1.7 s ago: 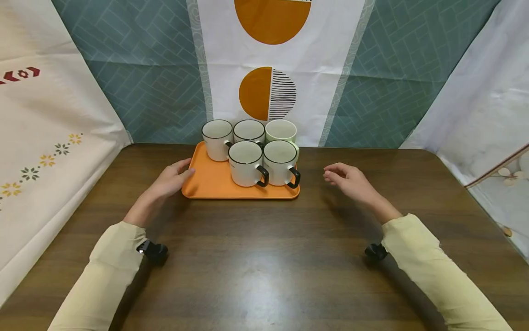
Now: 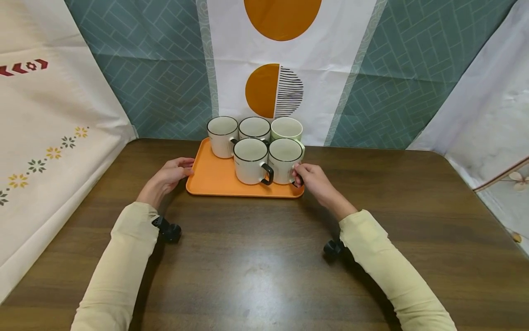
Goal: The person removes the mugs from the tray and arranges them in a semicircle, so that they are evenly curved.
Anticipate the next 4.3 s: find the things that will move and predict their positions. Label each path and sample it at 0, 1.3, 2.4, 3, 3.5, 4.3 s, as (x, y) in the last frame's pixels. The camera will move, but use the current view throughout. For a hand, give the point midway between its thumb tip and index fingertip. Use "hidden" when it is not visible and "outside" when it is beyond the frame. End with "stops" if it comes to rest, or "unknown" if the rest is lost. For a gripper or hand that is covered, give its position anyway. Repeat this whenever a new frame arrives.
white mug with black handle: (286, 161) (298, 150) (332, 128) (329, 140) stops
right hand: (292, 171) (315, 160) (343, 135) (338, 146) (337, 150) (351, 142)

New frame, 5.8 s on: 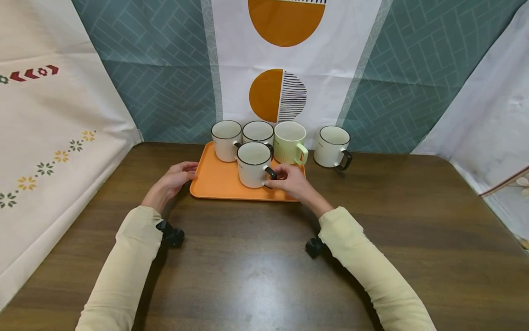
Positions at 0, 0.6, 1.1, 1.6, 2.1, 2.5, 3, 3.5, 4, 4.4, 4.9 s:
white mug with black handle: (254, 165) (254, 165) (255, 166) (257, 169) (262, 165) (269, 150) (288, 135) (333, 116) (368, 111) (378, 121) (372, 141)
right hand: (266, 181) (262, 178) (262, 175) (268, 178) (275, 173) (286, 156) (307, 138) (351, 122) (383, 118) (390, 127) (383, 146)

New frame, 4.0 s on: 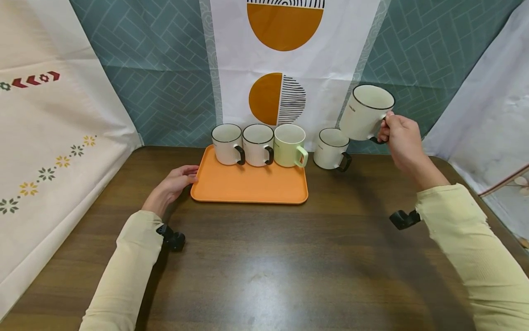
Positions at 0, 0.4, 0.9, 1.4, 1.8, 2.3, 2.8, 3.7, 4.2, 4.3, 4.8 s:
white mug with black handle: (367, 113) (376, 123) (371, 143) (364, 154) (362, 157) stops
right hand: (381, 120) (389, 128) (383, 148) (373, 161) (371, 165) (369, 165) (369, 166) (390, 151) (363, 136) (348, 140) (310, 151)

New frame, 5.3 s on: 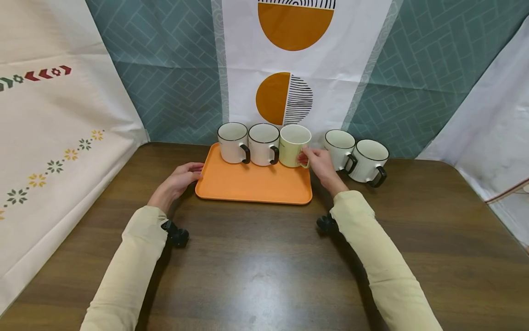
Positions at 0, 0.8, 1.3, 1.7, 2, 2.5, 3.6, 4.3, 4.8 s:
light green mug: (295, 146) (294, 147) (295, 147) (296, 148) (302, 145) (326, 123) (423, 137) (423, 169) (405, 181)
right hand: (298, 152) (303, 154) (304, 154) (307, 153) (314, 151) (343, 130) (447, 148) (447, 181) (424, 192)

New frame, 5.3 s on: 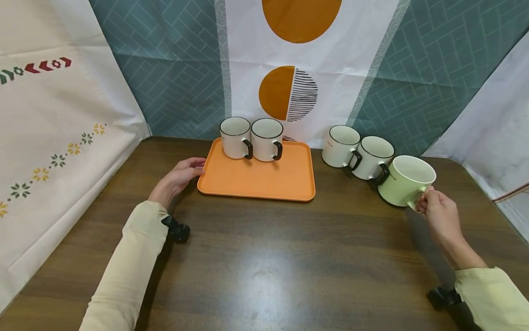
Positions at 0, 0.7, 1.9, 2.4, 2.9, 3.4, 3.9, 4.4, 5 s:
light green mug: (407, 181) (397, 187) (390, 185) (390, 189) stops
right hand: (423, 195) (403, 199) (398, 199) (405, 177) (341, 157) (295, 152) (275, 144) (268, 145) (275, 151)

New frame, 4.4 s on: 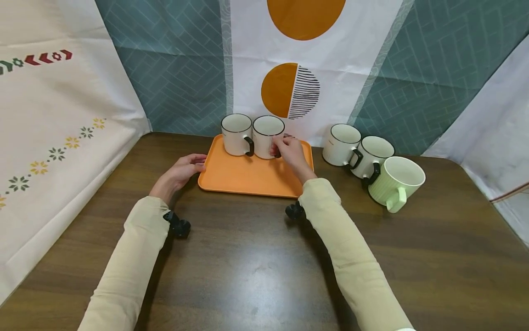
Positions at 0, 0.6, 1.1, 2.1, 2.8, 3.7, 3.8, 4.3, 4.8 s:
white mug with black handle: (268, 137) (270, 142) (274, 151) (297, 147) (357, 144) (407, 177) (421, 178) (448, 193) (449, 209)
right hand: (270, 143) (276, 149) (285, 156) (319, 153) (395, 153) (457, 193) (470, 196) (500, 213) (499, 225)

